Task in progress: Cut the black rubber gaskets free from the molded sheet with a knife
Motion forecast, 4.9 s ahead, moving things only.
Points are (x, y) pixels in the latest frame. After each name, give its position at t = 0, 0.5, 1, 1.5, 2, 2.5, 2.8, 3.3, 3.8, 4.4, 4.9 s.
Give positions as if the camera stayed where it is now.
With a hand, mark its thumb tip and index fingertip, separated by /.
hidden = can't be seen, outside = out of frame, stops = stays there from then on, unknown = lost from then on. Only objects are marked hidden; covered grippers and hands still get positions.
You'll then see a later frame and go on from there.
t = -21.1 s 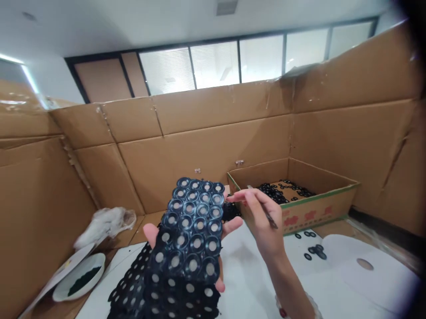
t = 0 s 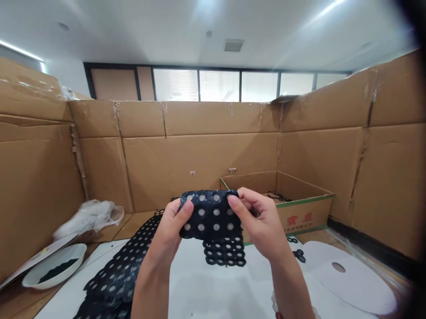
black perforated rubber gasket sheet: (213, 215) (217, 230) (214, 227) (220, 226) (224, 224) (212, 212) (211, 215) (209, 211) (212, 217) (222, 225) (215, 238)
slim metal knife: (254, 211) (271, 219) (272, 220) (278, 215) (273, 206) (280, 221) (276, 218) (273, 216) (263, 217) (266, 201) (266, 216)
left hand: (194, 197)/(208, 205) (218, 221)/(218, 211) (212, 232)/(213, 222) (214, 242)/(216, 218) (223, 246)/(223, 223) (214, 231)/(216, 222) (213, 230)/(217, 223) (212, 223)/(215, 236) (213, 228)/(211, 230) (228, 212)/(229, 206) (217, 194)/(213, 182)
right hand: (230, 193)/(246, 214) (243, 199)/(256, 224) (245, 198)/(259, 225) (254, 191)/(265, 222) (251, 188)/(260, 214) (247, 216)/(250, 240) (242, 215)/(246, 236) (243, 207)/(244, 222) (237, 207)/(231, 204) (237, 191)/(259, 208) (309, 180)/(255, 172)

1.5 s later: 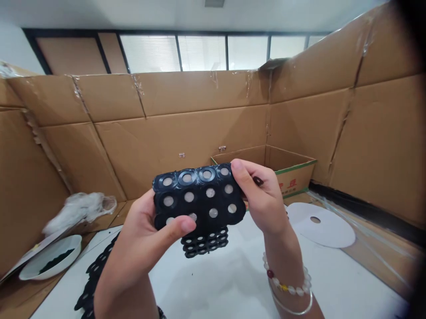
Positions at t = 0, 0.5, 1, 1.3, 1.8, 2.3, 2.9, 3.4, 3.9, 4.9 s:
black perforated rubber gasket sheet: (198, 199) (204, 197) (191, 188) (191, 190) (189, 187) (193, 193) (206, 200) (202, 213) (211, 204) (192, 183)
slim metal knife: (257, 181) (253, 173) (258, 186) (256, 184) (253, 183) (244, 186) (248, 171) (246, 184) (251, 181) (201, 189)
left hand: (191, 215)/(196, 193) (204, 218)/(203, 197) (194, 205)/(196, 197) (194, 205)/(199, 198) (192, 198)/(197, 210) (193, 203)/(192, 206) (210, 187)/(212, 181) (200, 171)/(196, 161) (205, 179)/(208, 166) (190, 168)/(181, 146)
right hand: (232, 160)/(246, 190) (230, 157)/(242, 184) (226, 186)/(231, 209) (222, 186)/(227, 205) (223, 179)/(226, 193) (218, 180)/(212, 178) (219, 166)/(242, 179) (288, 142)/(234, 142) (231, 180)/(232, 178) (187, 187)/(186, 186)

